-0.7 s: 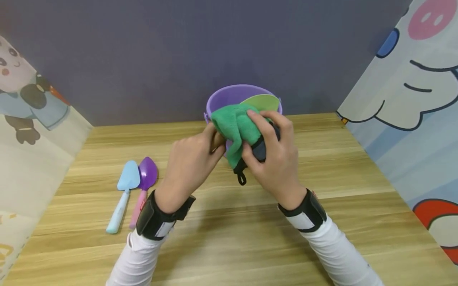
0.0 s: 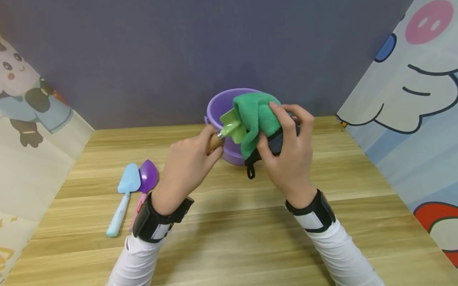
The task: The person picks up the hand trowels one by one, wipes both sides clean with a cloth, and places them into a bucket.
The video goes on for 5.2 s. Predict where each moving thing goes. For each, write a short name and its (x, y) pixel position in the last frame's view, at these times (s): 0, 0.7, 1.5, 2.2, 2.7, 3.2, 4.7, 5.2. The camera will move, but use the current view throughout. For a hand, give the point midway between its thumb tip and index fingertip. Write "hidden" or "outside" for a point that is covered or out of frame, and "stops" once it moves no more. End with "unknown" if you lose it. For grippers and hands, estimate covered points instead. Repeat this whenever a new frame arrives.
green and dark gray cloth: (258, 122) (253, 130) (232, 141) (240, 136) (246, 131) (262, 121) (274, 118) (231, 144)
green trowel with wooden handle: (231, 126) (224, 123) (246, 110) (251, 106) (255, 102) (231, 125) (226, 113) (236, 105)
left hand: (219, 141) (212, 139) (214, 150) (218, 142) (217, 141) (220, 139) (215, 131) (216, 136)
right hand: (271, 117) (263, 126) (241, 140) (250, 133) (260, 127) (274, 117) (289, 116) (245, 143)

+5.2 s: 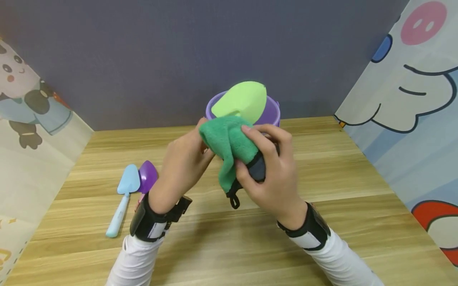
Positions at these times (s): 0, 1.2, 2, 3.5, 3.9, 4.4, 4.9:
green and dark gray cloth: (231, 145) (239, 138) (268, 119) (234, 142) (235, 140) (237, 137) (246, 130)
green trowel with wooden handle: (235, 106) (251, 107) (238, 128) (255, 112) (254, 111) (257, 109) (263, 107)
left hand: (217, 137) (223, 146) (225, 142) (220, 152) (220, 150) (223, 146) (226, 143)
right hand: (245, 144) (253, 134) (283, 112) (247, 139) (247, 137) (251, 134) (260, 127)

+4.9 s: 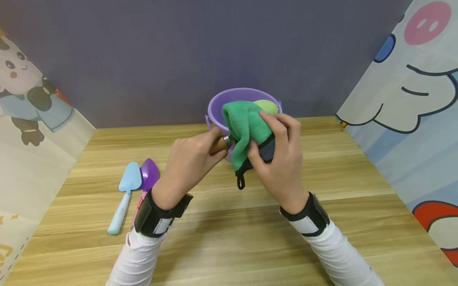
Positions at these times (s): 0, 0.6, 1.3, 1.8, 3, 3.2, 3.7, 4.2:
green and dark gray cloth: (247, 130) (270, 117) (260, 126) (234, 141) (257, 125) (262, 121) (278, 113) (289, 112)
green trowel with wooden handle: (264, 106) (239, 129) (233, 130) (254, 111) (234, 131) (236, 131) (240, 128) (238, 123)
right hand: (261, 126) (284, 111) (275, 124) (246, 141) (271, 122) (276, 118) (292, 110) (303, 109)

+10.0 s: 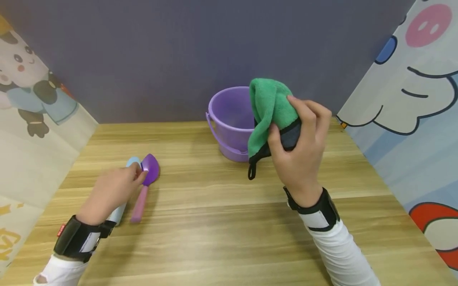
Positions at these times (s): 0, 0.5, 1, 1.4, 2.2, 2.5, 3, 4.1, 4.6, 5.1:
green and dark gray cloth: hidden (265, 120) (265, 120) (265, 120) (263, 119) (260, 120) (250, 127) (240, 129) (244, 126) (254, 119)
purple trowel with pink handle: (147, 182) (147, 182) (152, 182) (157, 177) (186, 124) (209, 113) (256, 93) (265, 105) (266, 103) (234, 125)

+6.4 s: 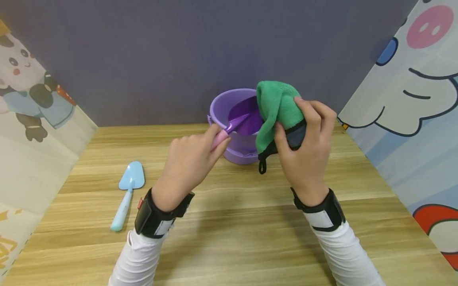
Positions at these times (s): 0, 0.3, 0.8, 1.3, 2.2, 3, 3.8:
green and dark gray cloth: (278, 114) (269, 121) (242, 135) (240, 134) (246, 129) (256, 124) (260, 123)
purple trowel with pink handle: (238, 122) (235, 121) (255, 105) (263, 110) (267, 108) (236, 129) (237, 127)
right hand: (290, 110) (281, 117) (254, 133) (251, 133) (259, 127) (269, 121) (272, 119)

